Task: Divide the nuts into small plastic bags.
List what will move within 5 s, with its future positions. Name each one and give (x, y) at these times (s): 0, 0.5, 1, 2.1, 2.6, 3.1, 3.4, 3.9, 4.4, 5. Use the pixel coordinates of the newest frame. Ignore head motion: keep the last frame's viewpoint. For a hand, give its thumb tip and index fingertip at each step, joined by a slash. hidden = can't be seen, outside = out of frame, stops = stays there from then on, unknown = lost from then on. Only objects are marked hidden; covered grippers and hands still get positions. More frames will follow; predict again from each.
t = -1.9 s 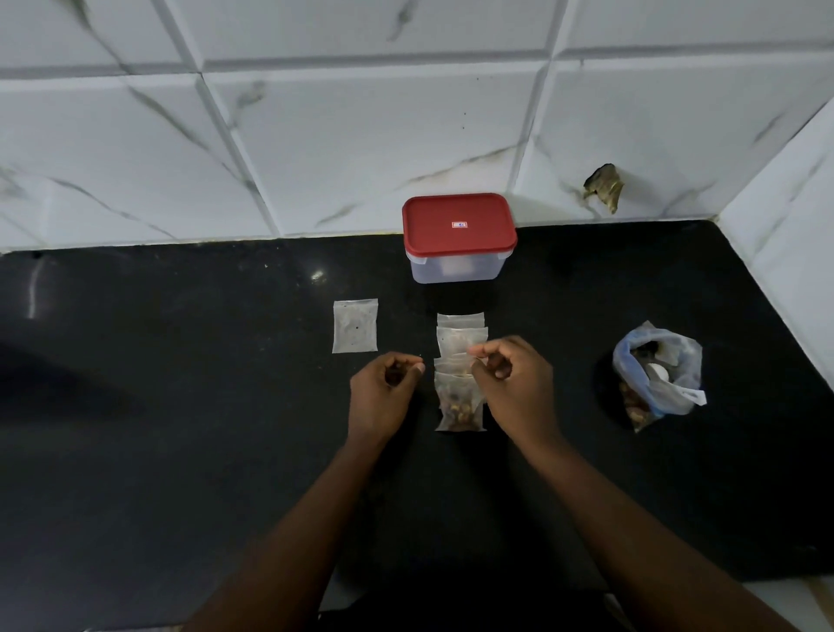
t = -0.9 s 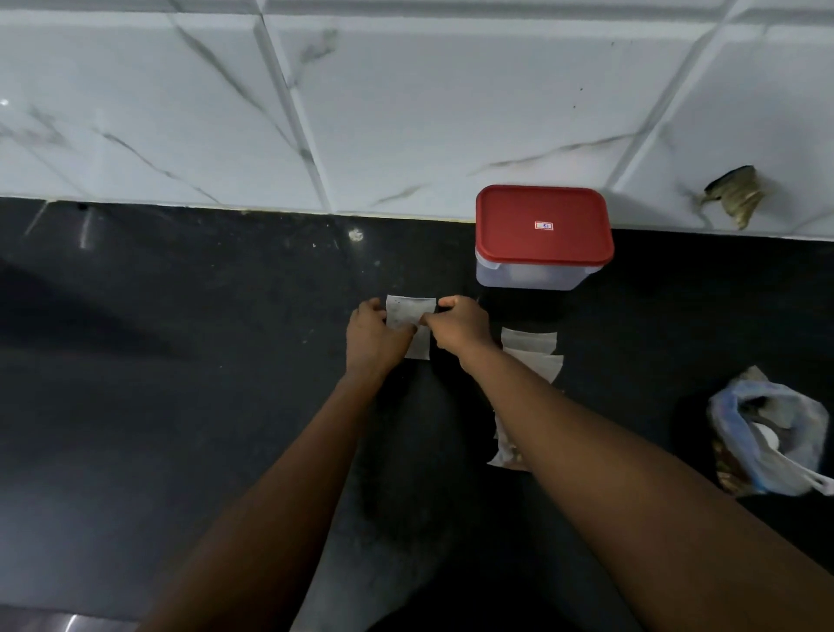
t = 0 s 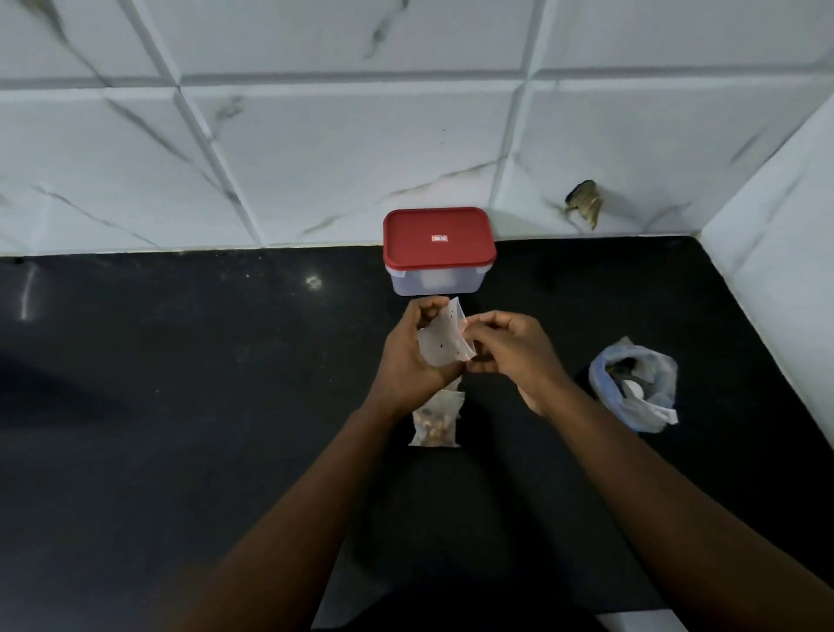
small clear zip bag: (446, 336) (542, 355) (602, 379) (611, 389) (604, 387) (599, 386) (593, 388) (592, 387) (591, 404) (592, 413)
white plastic measuring scoop: (646, 400) hidden hidden hidden hidden hidden hidden (657, 398) (647, 383) (648, 387)
left hand: (470, 364)/(445, 308) (570, 377)/(551, 323) (626, 404)/(611, 351) (635, 411)/(628, 371) (628, 408)/(624, 365) (621, 407)/(611, 366) (612, 408)/(606, 372) (620, 407)/(597, 367) (612, 429)/(598, 389) (614, 438)/(598, 396)
right hand: (465, 330)/(459, 328) (556, 348)/(565, 340) (616, 368)/(613, 371) (625, 385)/(608, 383) (600, 386)/(595, 382) (620, 370)/(608, 384) (619, 373)/(603, 393) (650, 415)/(670, 400) (669, 394)/(669, 387) (677, 386)/(669, 382)

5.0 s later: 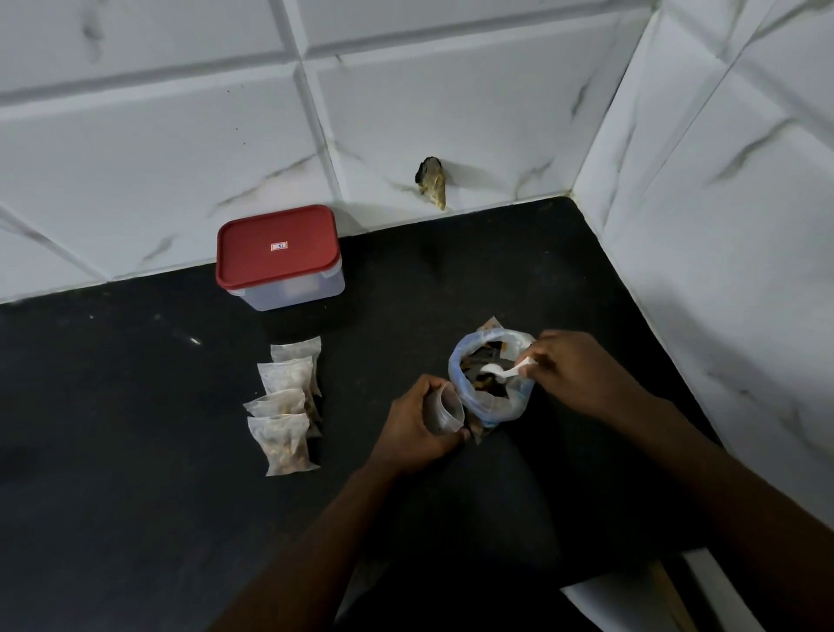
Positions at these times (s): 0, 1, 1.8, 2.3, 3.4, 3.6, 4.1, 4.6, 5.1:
white plastic measuring scoop: (504, 371) (493, 381) (496, 387) (503, 377) (465, 404) (483, 384) (500, 371) (495, 369) (492, 389)
left hand: (468, 432)/(452, 390) (465, 437)/(455, 395) (467, 447)/(458, 399) (455, 423)/(445, 384) (461, 420)/(449, 381) (460, 421)/(448, 381) stops
right hand: (524, 368)/(520, 364) (511, 385)/(508, 391) (518, 388)/(512, 395) (532, 388)/(520, 392) (498, 421)/(482, 398) (516, 402)/(503, 398) (522, 370)/(514, 372) (513, 375)/(506, 366) (514, 390)/(497, 384)

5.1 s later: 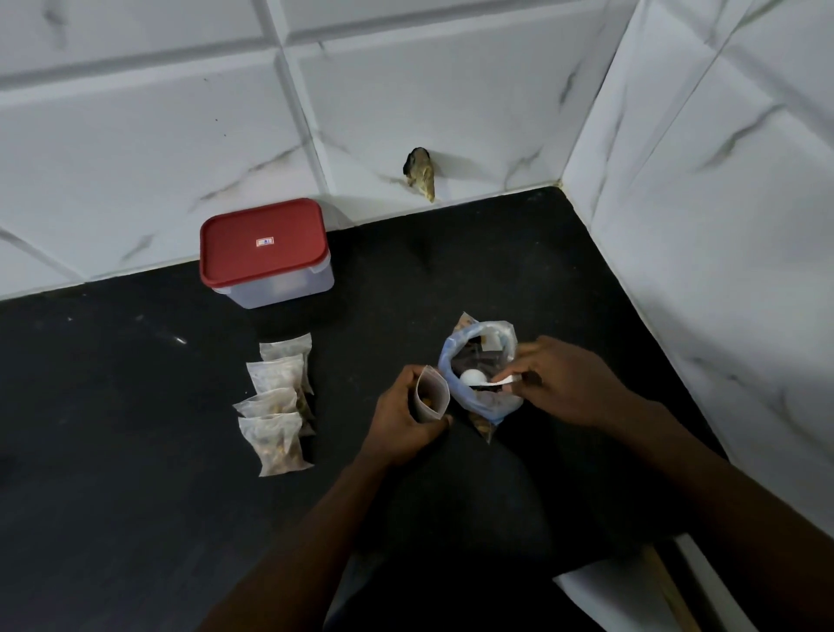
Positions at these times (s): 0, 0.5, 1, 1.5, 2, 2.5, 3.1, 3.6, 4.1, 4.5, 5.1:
small clear zip bag: (430, 395) (431, 395) (451, 429) (454, 433) (449, 434) (442, 427) (430, 411) (433, 399) stops
white plastic measuring scoop: (486, 382) (491, 381) (497, 363) (499, 375) (487, 376) (485, 375) (496, 368) (469, 369) (445, 405) (444, 402) (468, 376)
left hand: (450, 418)/(439, 375) (448, 419)/(437, 373) (461, 450)/(455, 403) (460, 450)/(458, 398) (458, 453)/(458, 404) (449, 444)/(449, 397) (452, 429)/(444, 398) (461, 416)/(447, 380) (457, 408)/(449, 386) (455, 408)/(448, 383) (454, 410)/(444, 380)
right hand: (509, 382)/(491, 377) (508, 379)/(500, 379) (496, 351)/(501, 350) (512, 364)/(515, 380) (501, 367)/(512, 385) (500, 369)/(497, 383) (525, 365)/(512, 373) (500, 362)/(498, 374) (465, 412)/(452, 403) (481, 415)/(460, 404) (505, 384)/(492, 381)

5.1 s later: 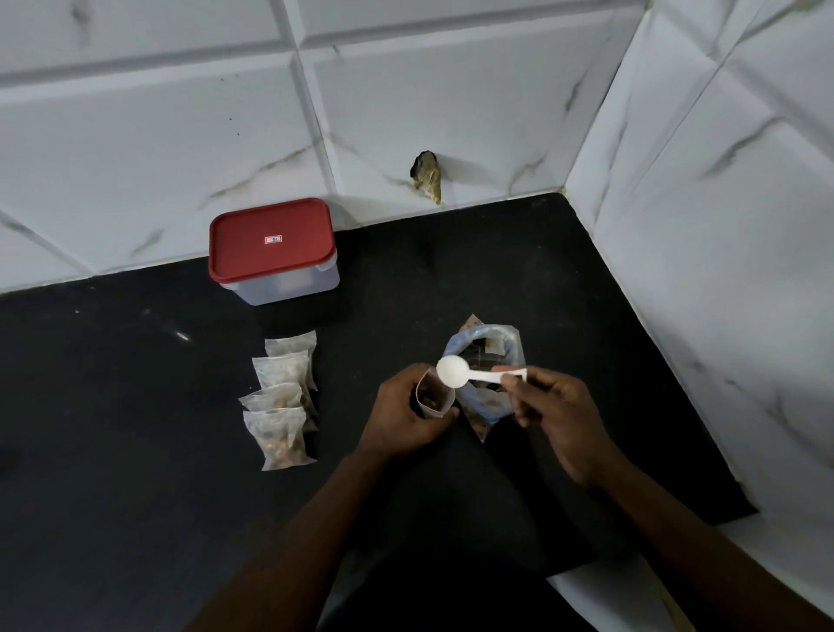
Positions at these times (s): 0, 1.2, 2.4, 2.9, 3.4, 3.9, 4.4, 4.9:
small clear zip bag: (434, 395) (434, 399) (435, 405) (429, 398) (419, 409) (406, 417) (396, 412) (397, 420)
white plastic measuring scoop: (472, 374) (480, 369) (487, 375) (501, 369) (437, 405) (423, 413) (485, 379) (487, 386)
left hand: (456, 409)/(447, 379) (450, 420)/(448, 386) (452, 424)/(453, 386) (452, 416)/(446, 388) (445, 424)/(435, 393) (427, 428)/(419, 394) (419, 430)/(413, 398) (424, 438)/(416, 410)
right hand: (507, 383)/(494, 380) (495, 367)/(488, 366) (514, 377)/(499, 375) (537, 374)/(514, 367) (462, 412)/(446, 400) (451, 434)/(437, 415) (511, 394)/(501, 378) (477, 403)/(483, 384)

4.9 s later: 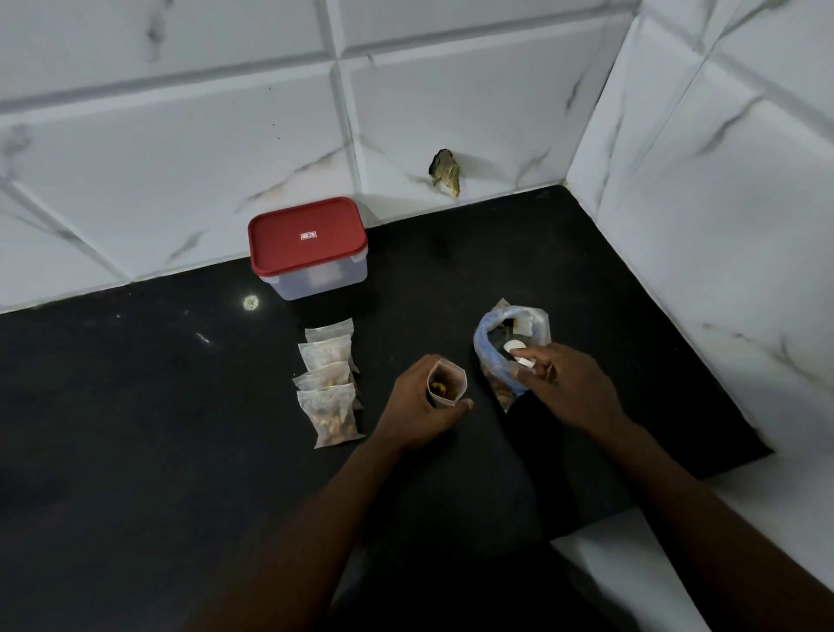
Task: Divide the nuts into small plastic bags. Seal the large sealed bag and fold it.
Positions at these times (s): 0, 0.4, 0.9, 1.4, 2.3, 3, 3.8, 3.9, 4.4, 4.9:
small clear zip bag: (446, 384) (440, 389) (381, 403) (342, 438) (327, 438) stops
left hand: (470, 401)/(461, 376) (472, 403)/(458, 384) (416, 421)/(387, 391) (316, 426)/(327, 427) (298, 425)/(303, 420) (299, 417)/(303, 414) (292, 411)/(294, 399) (304, 403)/(305, 392) (427, 365)/(428, 356) (496, 361)/(497, 351)
right hand: (514, 367)/(516, 353) (457, 395)/(466, 372) (394, 415)/(392, 397) (361, 419)/(356, 414) (343, 416)/(346, 413) (342, 412)/(347, 409) (354, 394)/(354, 394) (361, 393)/(360, 391) (483, 347)/(485, 337) (514, 364)/(523, 354)

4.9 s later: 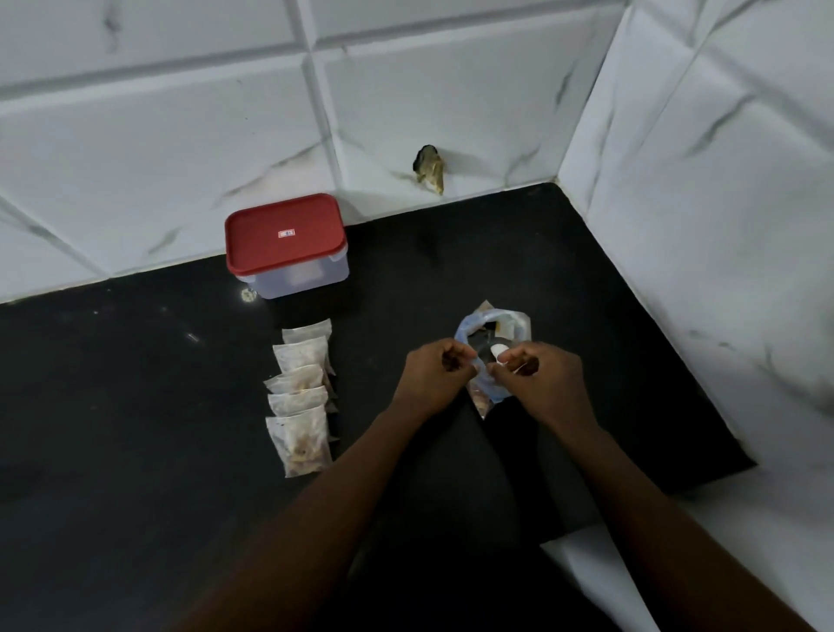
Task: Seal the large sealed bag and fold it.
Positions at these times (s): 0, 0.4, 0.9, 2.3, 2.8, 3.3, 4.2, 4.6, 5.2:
white plastic measuring scoop: (503, 356) (492, 314) (398, 269) (378, 244) stops
large blue-rimmed plastic bag of nuts: (493, 352) (493, 352) (493, 352) (493, 352) (495, 356) (478, 352) (415, 361) stops
left hand: (473, 366)/(475, 356) (453, 364)/(456, 353) (405, 350)/(405, 344) (423, 351)/(420, 322) (464, 336)/(460, 329) (449, 356)/(449, 338) (385, 338)/(389, 346) (361, 342)/(368, 337) (362, 362)/(370, 346)
right hand: (491, 371)/(500, 360) (504, 344)/(509, 333) (407, 292)/(410, 285) (427, 283)/(430, 264) (519, 342)/(537, 322) (498, 335)/(494, 333) (439, 316)/(430, 327) (448, 325)/(443, 323) (451, 340)/(440, 334)

